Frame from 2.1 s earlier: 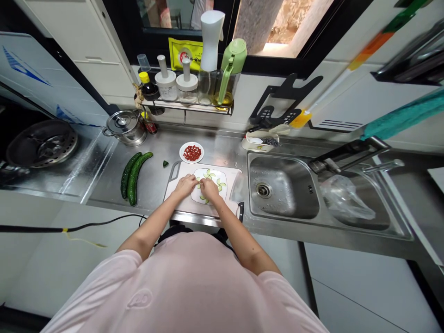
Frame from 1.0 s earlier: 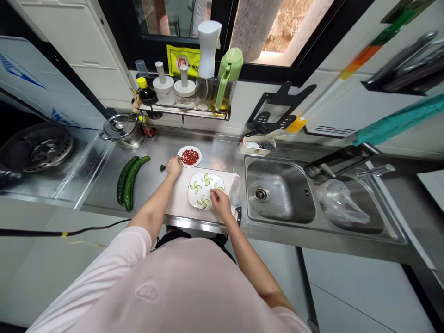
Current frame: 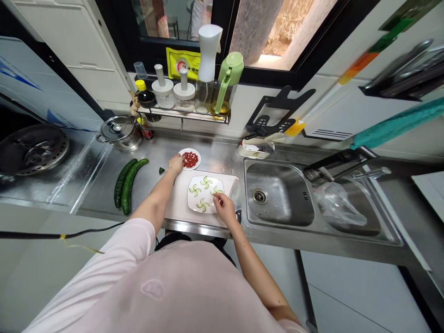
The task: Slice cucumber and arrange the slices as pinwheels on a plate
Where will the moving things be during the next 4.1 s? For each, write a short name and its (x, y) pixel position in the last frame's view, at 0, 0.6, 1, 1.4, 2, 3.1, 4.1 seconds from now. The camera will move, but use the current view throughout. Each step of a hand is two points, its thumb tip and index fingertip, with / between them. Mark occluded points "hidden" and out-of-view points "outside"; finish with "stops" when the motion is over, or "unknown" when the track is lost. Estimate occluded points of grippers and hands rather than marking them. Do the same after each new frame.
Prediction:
wooden toothpick: (212, 194) (212, 195) (210, 194) (210, 193) (208, 186) (207, 190) (206, 181)
small red chili slice: hidden hidden (182, 159) (187, 159) (200, 174) (205, 190) (204, 180)
left hand: (184, 162)/(185, 161) (184, 163)/(185, 162) (182, 160)/(183, 160) (188, 160)/(187, 158) (201, 175)/(200, 173) (206, 192)/(206, 187) (202, 181)/(204, 178)
right hand: (216, 198)/(213, 196) (216, 198)/(213, 195) (215, 197)/(211, 195) (214, 196)/(210, 194) (211, 189)/(208, 187) (208, 193)/(207, 194) (209, 182)/(208, 182)

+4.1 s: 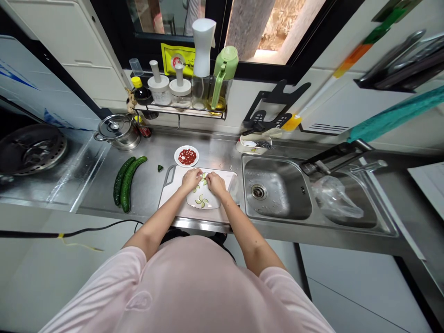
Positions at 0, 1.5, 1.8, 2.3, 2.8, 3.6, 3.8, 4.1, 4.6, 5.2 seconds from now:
wooden toothpick: (205, 178) (205, 177) (205, 177) (205, 177) (204, 177) (205, 177) (205, 177) (203, 183) (208, 189) (208, 190)
left hand: (201, 177)/(202, 174) (203, 178)/(203, 175) (203, 178)/(203, 174) (203, 178)/(203, 173) (203, 178)/(203, 173) (202, 177)/(202, 171) (201, 177)/(202, 171) (199, 179)/(200, 175) (178, 164)/(179, 162) (184, 161)/(185, 162)
right hand: (208, 179)/(207, 179) (208, 178)/(207, 177) (208, 178)/(207, 177) (208, 178)/(207, 177) (208, 178)/(207, 178) (209, 178)/(208, 178) (208, 179)/(207, 178) (205, 185)/(205, 185) (210, 190)/(210, 192) (211, 192)/(210, 194)

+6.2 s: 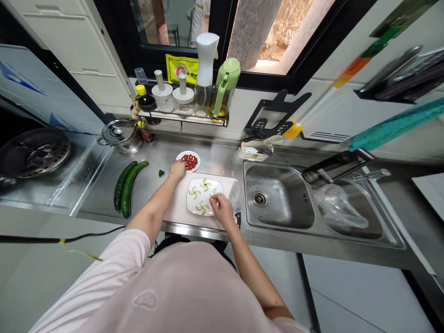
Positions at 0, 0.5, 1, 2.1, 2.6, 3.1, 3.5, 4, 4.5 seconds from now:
wooden toothpick: (210, 196) (209, 196) (209, 196) (210, 179) (208, 176) (210, 176) (216, 183) (215, 191) (215, 194)
small red chili slice: hidden hidden (183, 164) (201, 173) (207, 177) (206, 176) (208, 184) (212, 192) (214, 194)
left hand: (187, 168)/(187, 165) (185, 168)/(185, 166) (183, 163)/(183, 163) (202, 175)/(199, 168) (208, 178)/(207, 171) (207, 176)/(206, 169) (208, 184)/(208, 179) (210, 195)/(212, 193) (210, 199)/(215, 197)
right hand: (213, 199)/(212, 201) (213, 199)/(212, 201) (212, 199)/(211, 201) (213, 181)/(210, 182) (211, 179)/(209, 180) (214, 180)/(211, 181) (221, 184)/(219, 185) (220, 192)/(219, 193) (219, 195)/(218, 196)

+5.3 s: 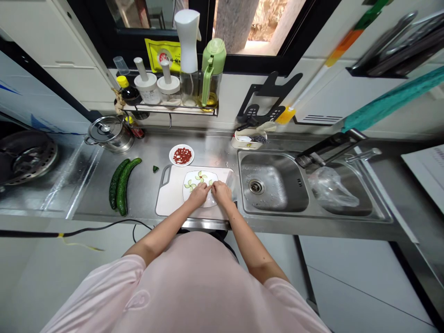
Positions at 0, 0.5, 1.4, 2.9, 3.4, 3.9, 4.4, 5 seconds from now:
left hand: (207, 191)/(212, 188) (208, 191)/(212, 188) (208, 190)/(211, 188) (208, 191)/(212, 187) (207, 191)/(211, 188) (207, 190)/(210, 187) (204, 185)/(208, 183) (182, 173)/(184, 170)

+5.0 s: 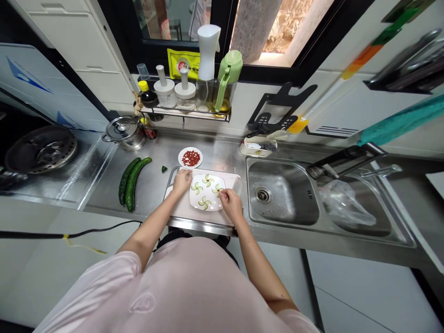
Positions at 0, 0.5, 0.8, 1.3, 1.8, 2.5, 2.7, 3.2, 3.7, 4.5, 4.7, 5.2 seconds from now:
wooden toothpick: (218, 191) (218, 192) (219, 192) (220, 193) (220, 193) (220, 193) (219, 192) (216, 188) (212, 179) (208, 178) stops
small red chili slice: hidden hidden hidden hidden hidden (187, 158) (190, 158) (192, 162) (199, 170) (206, 178) (206, 180) (207, 183)
left hand: (190, 175)/(192, 172) (185, 163)/(186, 163) (187, 163)/(187, 164) (187, 164)/(187, 163) (187, 165)/(187, 162) (188, 157)/(186, 156) (191, 158)/(190, 157) (194, 162)/(193, 160) (201, 170)/(198, 163) (209, 181)/(208, 172) stops
right hand: (222, 193)/(221, 195) (222, 195)/(221, 195) (223, 195)/(222, 196) (224, 196)/(222, 197) (224, 196)/(223, 197) (223, 196)/(222, 196) (222, 195)/(221, 195) (219, 191)/(218, 191) (214, 182)/(213, 181) (211, 180)/(210, 181) (212, 180)/(211, 182) (212, 183)/(211, 185)

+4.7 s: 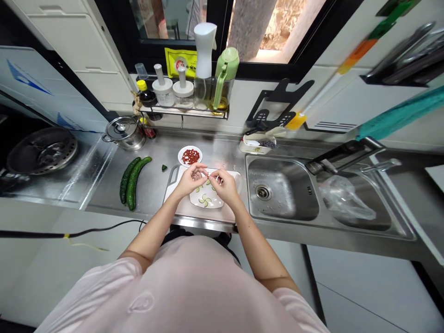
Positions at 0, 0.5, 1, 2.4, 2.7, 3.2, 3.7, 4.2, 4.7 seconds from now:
wooden toothpick: (207, 176) (208, 179) (210, 187) (205, 199) stops
small red chili slice: (206, 177) (207, 180) (203, 186) (202, 198) stops
left hand: (208, 179)/(207, 168) (209, 181)/(207, 171) (204, 187)/(203, 179) (197, 202)/(203, 198) (198, 202)/(204, 199) stops
right hand: (211, 177)/(210, 179) (212, 180)/(211, 182) (213, 188)/(212, 189) (209, 200)/(208, 202) stops

